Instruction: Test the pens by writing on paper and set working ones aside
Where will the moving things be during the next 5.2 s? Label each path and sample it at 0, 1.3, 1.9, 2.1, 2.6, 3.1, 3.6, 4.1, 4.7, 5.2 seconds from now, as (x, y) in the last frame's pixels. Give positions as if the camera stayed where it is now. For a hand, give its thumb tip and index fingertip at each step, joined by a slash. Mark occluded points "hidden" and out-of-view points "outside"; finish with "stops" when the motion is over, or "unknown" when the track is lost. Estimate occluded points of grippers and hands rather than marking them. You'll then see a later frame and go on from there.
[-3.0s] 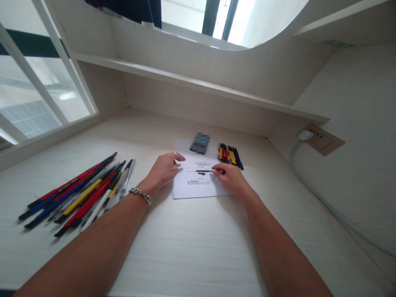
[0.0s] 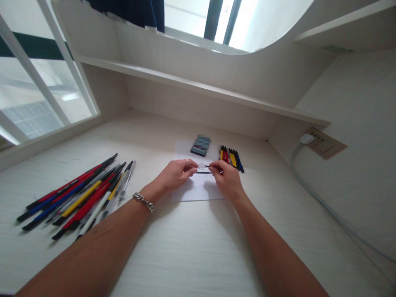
clear retractable pen body: (199, 166) (197, 162) (193, 162) (190, 162) (190, 166) (193, 170) (188, 166) (188, 167) (190, 169) (192, 170)
thin black ink refill: (203, 172) (204, 172) (211, 163) (211, 163) (208, 166) (203, 169) (201, 160) (202, 162) (204, 168) (204, 171)
clear pen front barrel: (203, 167) (203, 167) (203, 167) (203, 167) (203, 167) (203, 167) (204, 167) (217, 164) (222, 166) (215, 170)
left hand: (197, 170)/(198, 169) (197, 167)/(198, 168) (192, 165)/(194, 165) (190, 164)/(192, 162) (191, 168)/(194, 166) (195, 171)/(198, 172) (191, 165)/(193, 166) (192, 167)/(194, 167) (192, 170)/(196, 170) (193, 172)/(196, 172)
right hand: (211, 168)/(208, 168) (210, 173)/(207, 171) (217, 165)/(214, 165) (217, 166)/(214, 165) (218, 166)/(212, 165) (209, 165)/(209, 161) (206, 170)/(203, 169) (215, 167)/(213, 168) (223, 168)/(219, 166) (215, 171)/(211, 170)

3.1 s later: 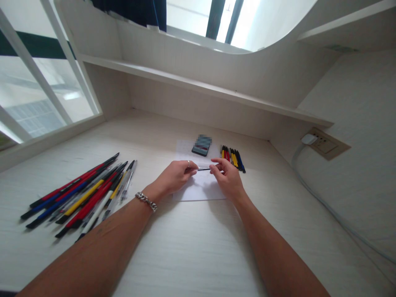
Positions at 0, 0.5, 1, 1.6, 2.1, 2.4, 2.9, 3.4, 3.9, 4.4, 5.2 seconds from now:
clear retractable pen body: (194, 170) (190, 166) (190, 166) (192, 169) (193, 170) (189, 167) (187, 165) (189, 167) (190, 168) (194, 170) (203, 174)
thin black ink refill: (204, 169) (202, 160) (204, 162) (206, 168) (205, 171) (201, 165) (200, 162) (203, 168) (203, 168) (205, 172) hidden
clear pen front barrel: (204, 166) (205, 167) (218, 164) (223, 167) (216, 171) (217, 167) (213, 164) (222, 168) (221, 170) (217, 172) hidden
left hand: (196, 171)/(199, 171) (193, 165)/(195, 166) (193, 167)/(195, 167) (194, 170)/(197, 170) (195, 172)/(198, 172) (191, 167)/(194, 167) (189, 165)/(192, 165) (192, 169)/(195, 168) (191, 169)/(195, 169) (195, 171)/(199, 171) (199, 175)/(203, 174)
right hand: (211, 165)/(210, 161) (208, 170)/(204, 169) (216, 167)/(214, 168) (224, 168)/(220, 166) (217, 171)/(213, 170) (216, 171)/(213, 165) (212, 167)/(210, 166) (229, 171)/(226, 168) (229, 172)/(226, 169) (223, 175)/(219, 173) (217, 176)/(215, 176)

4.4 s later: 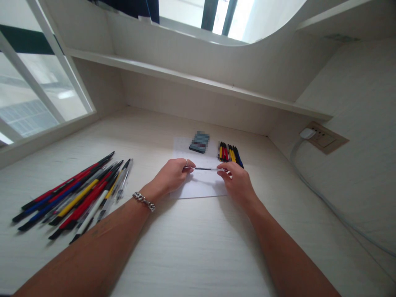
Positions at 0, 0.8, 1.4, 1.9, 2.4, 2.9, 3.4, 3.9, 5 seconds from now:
clear retractable pen body: (191, 167) (201, 171) (202, 171) (203, 171) (202, 172) (248, 169) (248, 171) (242, 170) (205, 174)
left hand: (192, 168)/(196, 169) (196, 172)/(200, 171) (197, 172)/(199, 171) (197, 173)/(199, 170) (205, 178)/(206, 164) (193, 162)/(190, 161) (187, 162)/(189, 162) (181, 172)/(188, 167) (180, 177)/(190, 167)
right hand: (221, 171)/(217, 169) (214, 173)/(213, 172) (216, 170)/(215, 175) (217, 171)/(216, 177) (207, 177)/(202, 175) (268, 148)/(249, 166) (267, 150)/(252, 168) (243, 152)/(233, 164) (191, 175)/(192, 179)

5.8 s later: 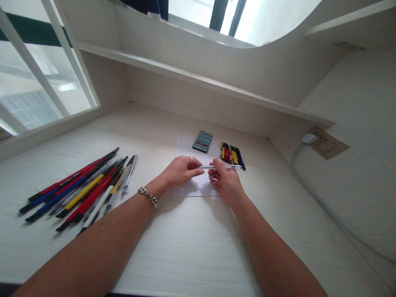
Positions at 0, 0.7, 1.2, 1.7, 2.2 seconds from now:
clear retractable pen body: (219, 167) (211, 164) (210, 170) (248, 160) (246, 161)
left hand: (204, 171)/(203, 171) (199, 168)/(199, 165) (199, 168)/(200, 162) (196, 170)/(198, 167) (196, 170)/(198, 167)
right hand: (215, 158)/(212, 164) (222, 157)/(220, 165) (222, 175)/(219, 175) (251, 164)/(251, 166) (247, 162)/(246, 165)

